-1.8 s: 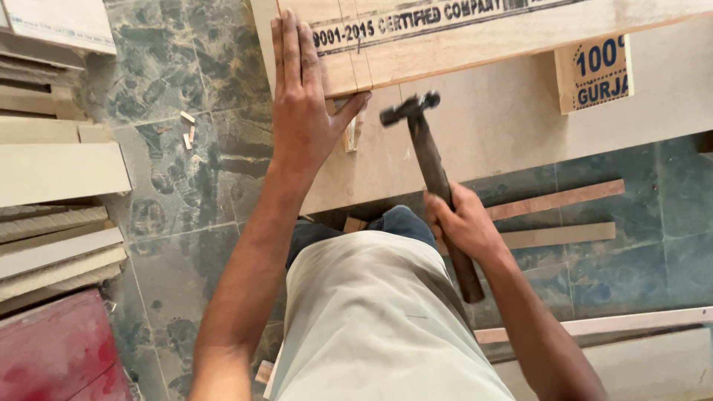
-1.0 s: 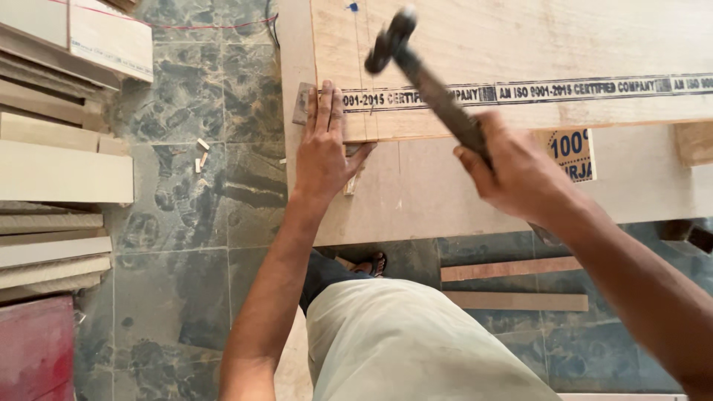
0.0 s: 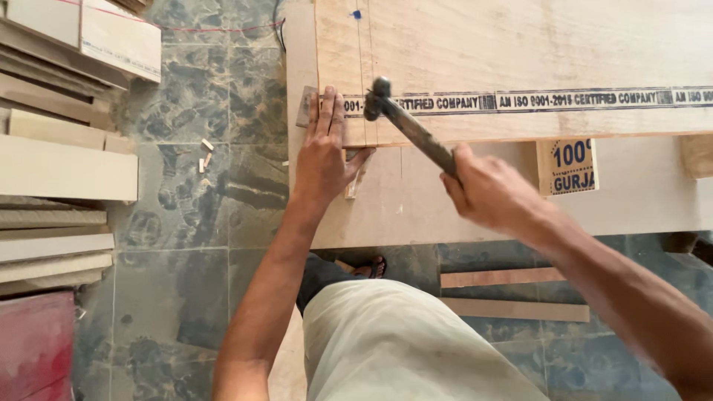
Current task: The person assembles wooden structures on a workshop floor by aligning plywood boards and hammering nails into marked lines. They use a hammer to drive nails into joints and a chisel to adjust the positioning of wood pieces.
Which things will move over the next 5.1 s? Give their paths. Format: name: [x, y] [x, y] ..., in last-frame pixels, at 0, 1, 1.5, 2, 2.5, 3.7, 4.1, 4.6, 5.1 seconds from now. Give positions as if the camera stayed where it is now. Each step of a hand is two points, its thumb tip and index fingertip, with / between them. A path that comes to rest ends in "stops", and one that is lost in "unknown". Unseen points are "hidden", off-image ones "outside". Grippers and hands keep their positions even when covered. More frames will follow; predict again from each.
ball-peen hammer: [429, 145] [466, 114] [488, 105] [517, 115] [439, 133] [443, 137] [494, 131] [455, 129] [420, 140]
left hand: [374, 150]/[337, 96] [372, 151]/[314, 85] [379, 162]/[325, 89] [377, 152]/[327, 89] [376, 149]/[331, 89] [361, 190]/[357, 170] stops
right hand: [457, 173]/[467, 173] [478, 162]/[489, 159] [474, 177]/[489, 173] [474, 177]/[489, 172] [445, 186]/[461, 183] [439, 188]/[453, 174] [459, 188]/[474, 178] [447, 181]/[462, 177] [433, 185]/[448, 180]

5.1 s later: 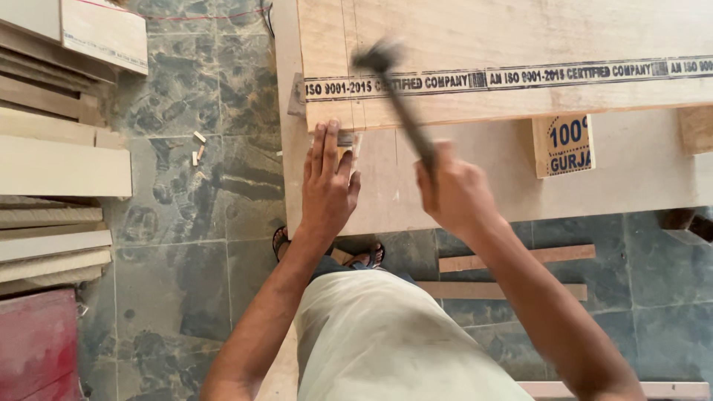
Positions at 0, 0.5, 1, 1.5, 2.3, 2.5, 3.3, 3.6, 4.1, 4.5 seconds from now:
ball-peen hammer: [408, 120] [401, 125] [401, 122] [426, 134] outside [442, 9] [443, 26] [438, 25] [446, 27] [466, 51]
left hand: [354, 174]/[350, 150] [369, 139]/[347, 92] [339, 132]/[345, 96] [364, 143]/[329, 80] [299, 23]/[337, 45] [304, 29]/[339, 48] [304, 36]/[333, 55] [303, 41]/[335, 54] [302, 52]/[330, 62] [288, 24]/[324, 46]
right hand: [423, 166]/[438, 160] [411, 165]/[425, 160] [412, 162]/[423, 158] [423, 157]/[427, 159] [418, 12]/[423, 17] [417, 24]/[422, 30] [416, 40]/[419, 47] [415, 38]/[418, 45] [422, 41]/[424, 47] [433, 68]/[433, 73]

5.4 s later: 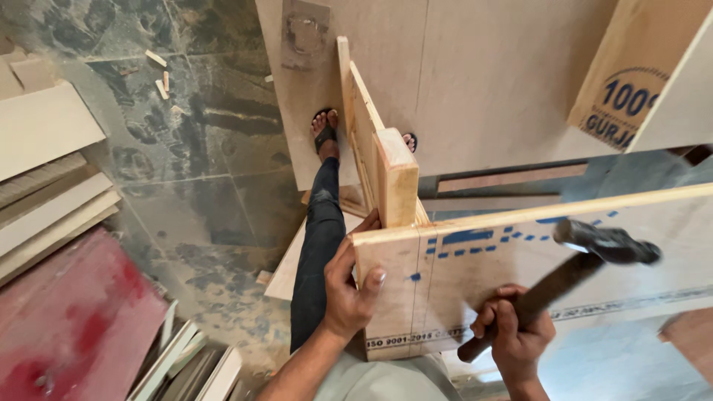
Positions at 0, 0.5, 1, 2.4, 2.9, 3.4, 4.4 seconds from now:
ball-peen hammer: [551, 287] [537, 285] [557, 340] [390, 147] [368, 152] [403, 185] [480, 341]
left hand: [382, 271]/[379, 230] [371, 272]/[372, 234] [367, 235]/[387, 204] unknown
right hand: [505, 302]/[501, 292] [510, 297]/[499, 296] [531, 349]/[520, 351] [372, 164]/[383, 154] [355, 166]/[363, 157] [388, 198]/[398, 189] [455, 348]/[451, 349]

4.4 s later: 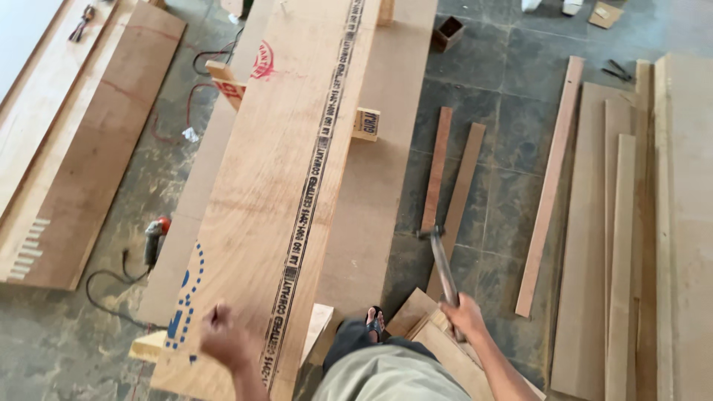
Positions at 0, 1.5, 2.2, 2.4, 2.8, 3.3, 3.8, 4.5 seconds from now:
left hand: [221, 304]/[222, 306] [446, 94]/[453, 108] outside outside outside [527, 5]/[530, 11] [527, 16]/[537, 24] [519, 33]/[516, 37]
right hand: [440, 303]/[449, 305] [463, 89]/[459, 95] [485, 4]/[480, 13] [482, 0]/[479, 9] outside/[492, 3] [501, 11]/[500, 18] [511, 24]/[509, 33] [540, 6]/[533, 23]

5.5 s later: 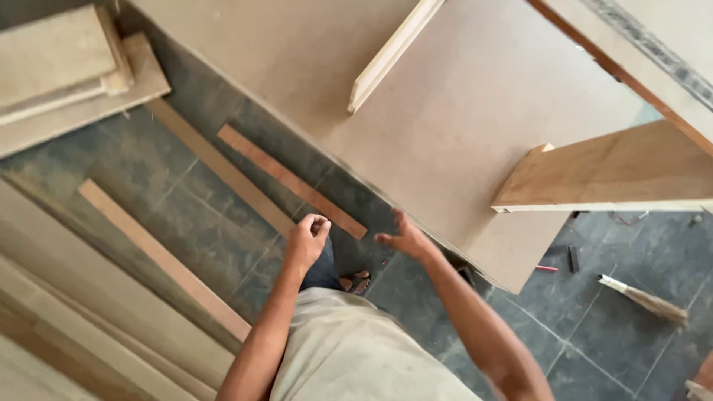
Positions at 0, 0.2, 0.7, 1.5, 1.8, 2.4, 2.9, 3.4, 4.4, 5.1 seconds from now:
small plywood panel with battens and blue 100% stamp: [394, 53] [394, 53] [394, 53] [389, 37] [349, 13] [323, 36] [303, 17] [334, 37] [406, 94] [595, 250]
left hand: [328, 222]/[325, 221] [321, 211]/[317, 211] [287, 181]/[288, 186] [279, 198]/[281, 198] [268, 156]/[263, 155] [277, 32]/outside [272, 77]/[255, 63] [306, 105]/[291, 78] [330, 135]/[339, 102] [517, 245]/[558, 221]
right hand: [376, 239]/[394, 208] [372, 210]/[385, 176] [362, 157]/[361, 131] [363, 95]/[364, 95] [340, 66]/[326, 62] [389, 23]/[388, 4] outside [346, 162]/[347, 148] [423, 222]/[427, 223] [473, 345]/[467, 342]

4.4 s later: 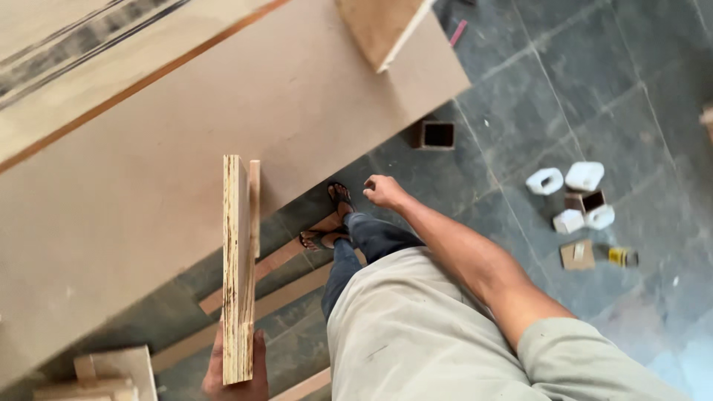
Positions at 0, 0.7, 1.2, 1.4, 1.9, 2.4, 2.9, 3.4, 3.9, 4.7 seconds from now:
small plywood panel with battens and blue 100% stamp: [239, 267] [500, 114] [607, 11] outside outside outside outside outside outside outside
left hand: [258, 336]/[225, 317] [434, 199]/[428, 152] [547, 67]/[526, 57] [592, 25]/[570, 15] outside outside outside outside outside outside
right hand: [365, 191]/[367, 184] [492, 188]/[487, 188] [538, 146]/[533, 144] [568, 114]/[562, 111] [658, 49]/[657, 63] outside outside outside outside outside

